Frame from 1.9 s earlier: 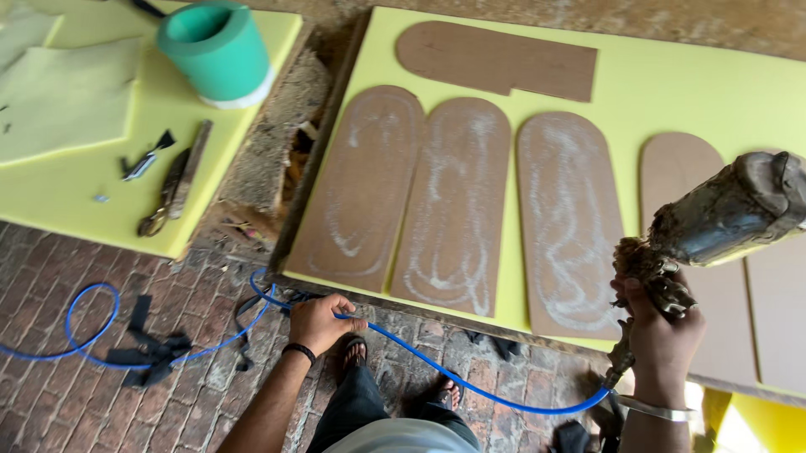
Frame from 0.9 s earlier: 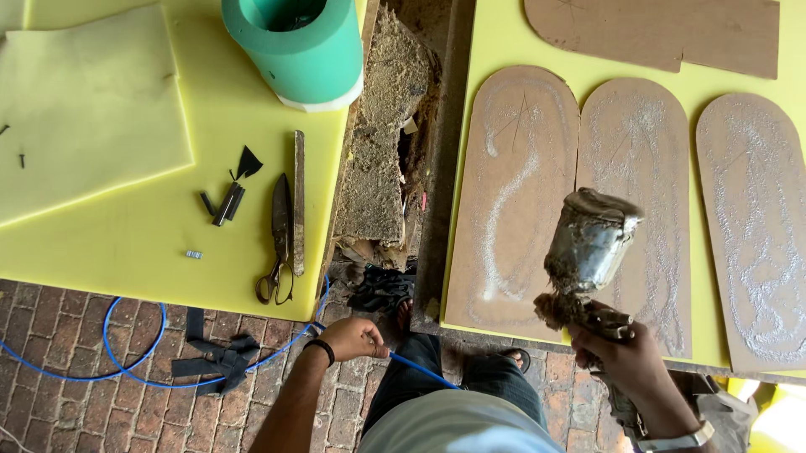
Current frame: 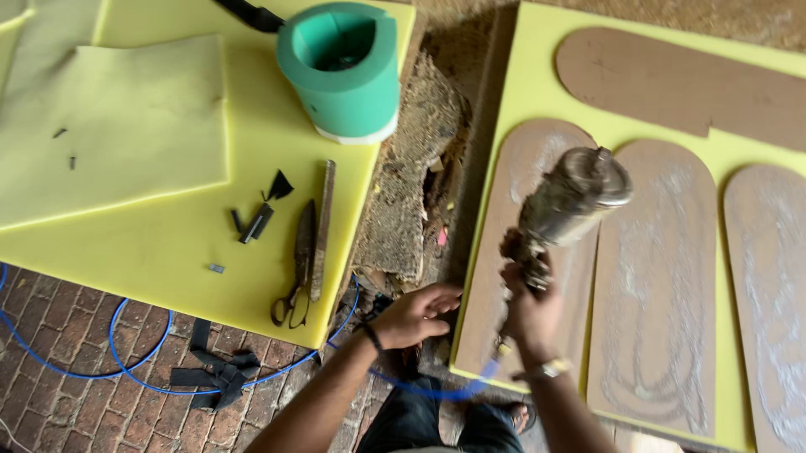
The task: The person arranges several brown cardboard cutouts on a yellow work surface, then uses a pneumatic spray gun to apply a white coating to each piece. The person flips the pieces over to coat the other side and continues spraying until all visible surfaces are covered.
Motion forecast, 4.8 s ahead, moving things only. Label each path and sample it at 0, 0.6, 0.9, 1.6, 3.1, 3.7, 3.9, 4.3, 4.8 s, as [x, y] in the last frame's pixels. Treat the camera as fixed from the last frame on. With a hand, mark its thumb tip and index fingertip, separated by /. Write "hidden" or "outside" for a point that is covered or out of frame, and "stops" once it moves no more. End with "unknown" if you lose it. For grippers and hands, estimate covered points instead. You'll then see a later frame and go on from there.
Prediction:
metal spray gun with cup: [549, 229] [395, 169] [389, 171] [370, 165] stops
blue air hose: [409, 388] [341, 355] stops
arched brown cardboard cutout: [523, 239] [523, 239] [523, 239] [523, 239] [521, 221] [517, 218] [526, 213] [531, 187] [504, 219]
left hand: [443, 327]/[453, 296] [387, 243]/[386, 219] [384, 238]/[378, 222] [384, 269]/[376, 250] [476, 379]/[460, 370] [447, 369]/[445, 370] [444, 369]/[445, 370] [453, 364]/[450, 368] [465, 359]/[466, 360]
right hand: [509, 271]/[532, 249] [394, 230]/[411, 205] [449, 286]/[456, 273] [600, 340]/[610, 324] [559, 111]/[547, 108] [547, 84]/[523, 87] [555, 65]/[546, 76] [562, 38]/[551, 27] [496, 102]/[494, 87]

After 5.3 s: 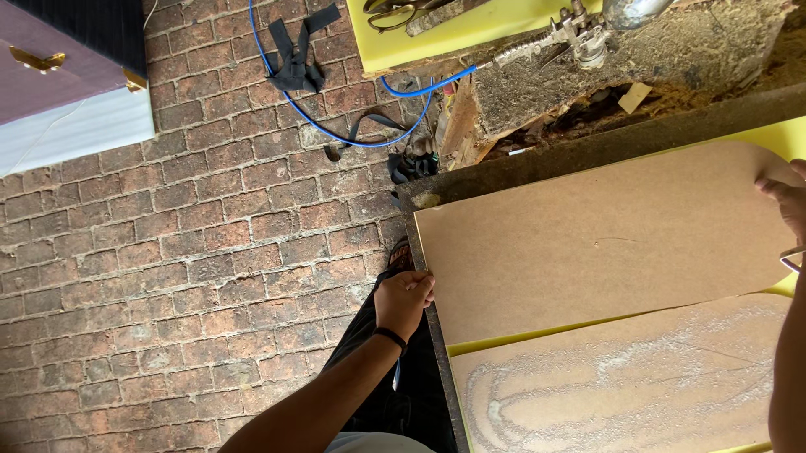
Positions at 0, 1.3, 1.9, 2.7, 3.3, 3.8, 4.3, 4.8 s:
arched brown cardboard cutout: [604, 245] [591, 259] [605, 265] [593, 318] stops
arched brown cardboard cutout: [630, 377] [630, 377] [630, 377] [630, 377] [630, 377] outside outside [634, 394]
left hand: [430, 279]/[431, 279] [501, 255]/[493, 216] [530, 229]/[522, 196] [510, 243]/[516, 226] [495, 357]/[509, 357] outside [608, 444]/[583, 425] [494, 364]/[478, 352]
right hand: [740, 166]/[786, 146] [742, 193]/[784, 176] [681, 225]/[716, 186] outside outside outside [545, 372]/[538, 357] [556, 415]/[557, 413]

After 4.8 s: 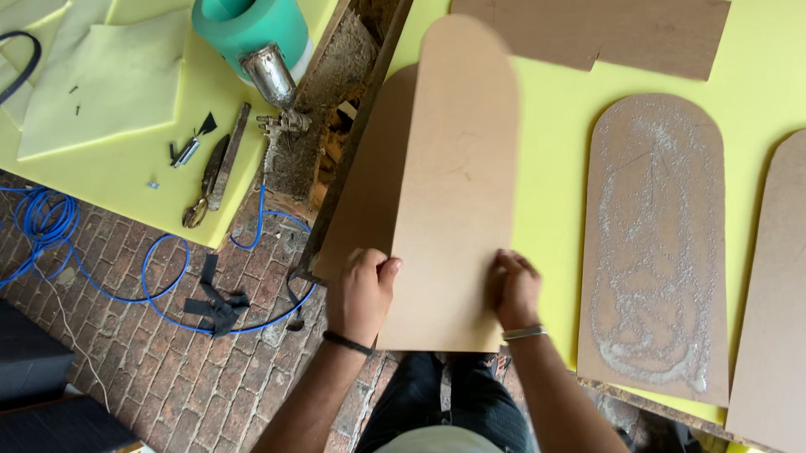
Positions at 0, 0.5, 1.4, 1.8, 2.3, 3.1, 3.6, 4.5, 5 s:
arched brown cardboard cutout: [453, 189] [522, 202] [513, 225] [510, 225] [508, 224] [497, 221] [503, 235] [538, 227] [538, 227]
arched brown cardboard cutout: [655, 245] [655, 245] [655, 245] [655, 245] [655, 245] [655, 245] [655, 245] [655, 245] [623, 242]
left hand: [396, 264]/[384, 270] [443, 271]/[436, 267] [441, 279]/[439, 265] [441, 279]/[440, 266] [443, 276]/[443, 261] [439, 280]/[454, 249] [441, 282]/[463, 261] [469, 289]/[490, 242] [670, 434]/[663, 414]
right hand: [503, 255]/[502, 253] [563, 264]/[568, 269] [560, 270]/[569, 275] [561, 272]/[568, 274] [563, 277]/[570, 277] [553, 278]/[563, 279] [546, 291]/[558, 281] [729, 368]/[719, 354] [643, 337]/[637, 348]

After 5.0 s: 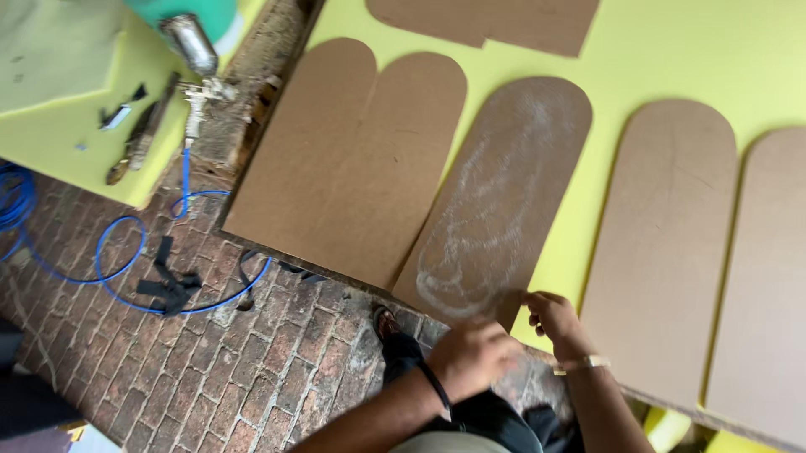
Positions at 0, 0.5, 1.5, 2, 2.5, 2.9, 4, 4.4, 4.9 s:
arched brown cardboard cutout: [494, 201] [494, 202] [499, 212] [492, 180] [504, 211] [510, 203] [507, 210] [510, 220] [507, 213]
left hand: [514, 363]/[510, 347] [471, 347]/[468, 343] [503, 343]/[492, 341] [400, 279]/[395, 284] [424, 318]/[425, 317] [424, 310]/[427, 311] [424, 309]/[422, 316] [481, 267]/[486, 218] [481, 268]/[497, 213]
right hand: [528, 296]/[524, 307] [511, 286]/[514, 300] [482, 220]/[468, 224] [542, 200]/[539, 211] [566, 216]/[566, 214] [574, 217]/[573, 213] [553, 231]/[565, 226] [554, 247]/[573, 210] [555, 266]/[556, 234]

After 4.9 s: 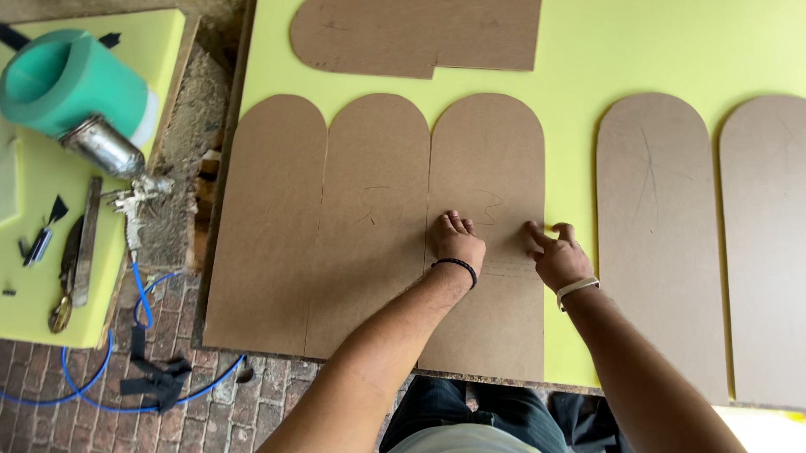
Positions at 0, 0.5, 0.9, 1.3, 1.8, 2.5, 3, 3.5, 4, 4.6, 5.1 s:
metal spray gun with cup: [128, 176] [128, 176] [128, 176] [128, 176] [128, 176] [128, 176] [128, 176] [150, 170] [276, 188] [765, 335] [770, 254]
blue air hose: [201, 390] [201, 390] [201, 390] [201, 390] [201, 390] [201, 390] [201, 390] [201, 390] [201, 390] [466, 418] [489, 387]
left hand: [467, 276]/[467, 217] [457, 282]/[456, 213] [444, 264]/[440, 229] [475, 344]/[468, 286] [502, 309]/[468, 282] [385, 276]/[366, 226] [250, 232]/[244, 225] [179, 204]/[173, 212] [282, 258]/[281, 235] [469, 442]/[464, 435] [488, 398]/[477, 389]
right hand: [536, 256]/[528, 223] [692, 333]/[710, 326] [683, 308]/[689, 297] [582, 300]/[580, 280] [462, 287]/[452, 240] [440, 265]/[463, 250] [365, 272]/[373, 224] [393, 263]/[410, 228] [279, 260]/[321, 224] [651, 340]/[743, 323] [698, 278]/[700, 274]

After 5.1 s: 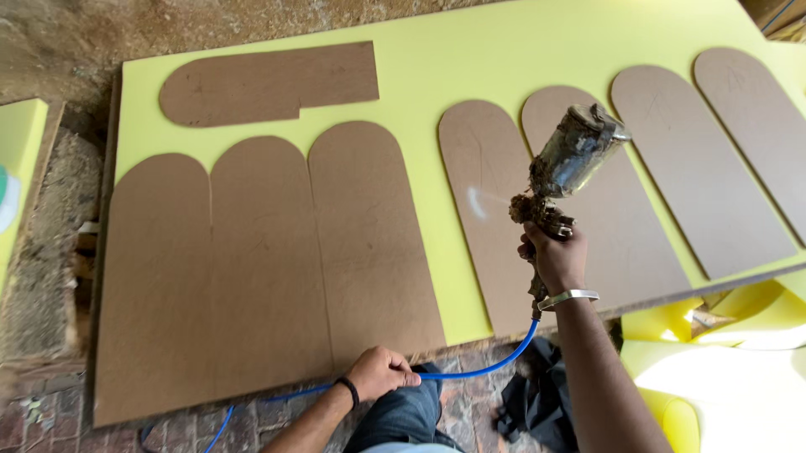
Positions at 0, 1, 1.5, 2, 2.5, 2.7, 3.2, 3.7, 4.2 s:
metal spray gun with cup: [554, 189] [631, 253] [589, 202] [608, 234] [643, 148] [613, 245] [626, 217] [653, 235] [714, 118]
blue air hose: [416, 375] [472, 384] [458, 382] [483, 372] [476, 350] [488, 384] [475, 375] [505, 392] [462, 352]
left hand: [417, 385]/[407, 382] [535, 388]/[517, 375] [507, 395]/[488, 386] [530, 387]/[511, 370] [524, 363]/[505, 356] [538, 400]/[516, 381] [525, 392]/[504, 378] [557, 412]/[536, 391] [518, 358]/[505, 366]
right hand: [528, 223]/[530, 221] [611, 297]/[606, 274] [570, 241]/[567, 217] [593, 272]/[588, 262] [609, 190]/[610, 181] [600, 289]/[595, 271] [600, 259]/[594, 243] [633, 273]/[625, 247] [663, 156]/[665, 147]

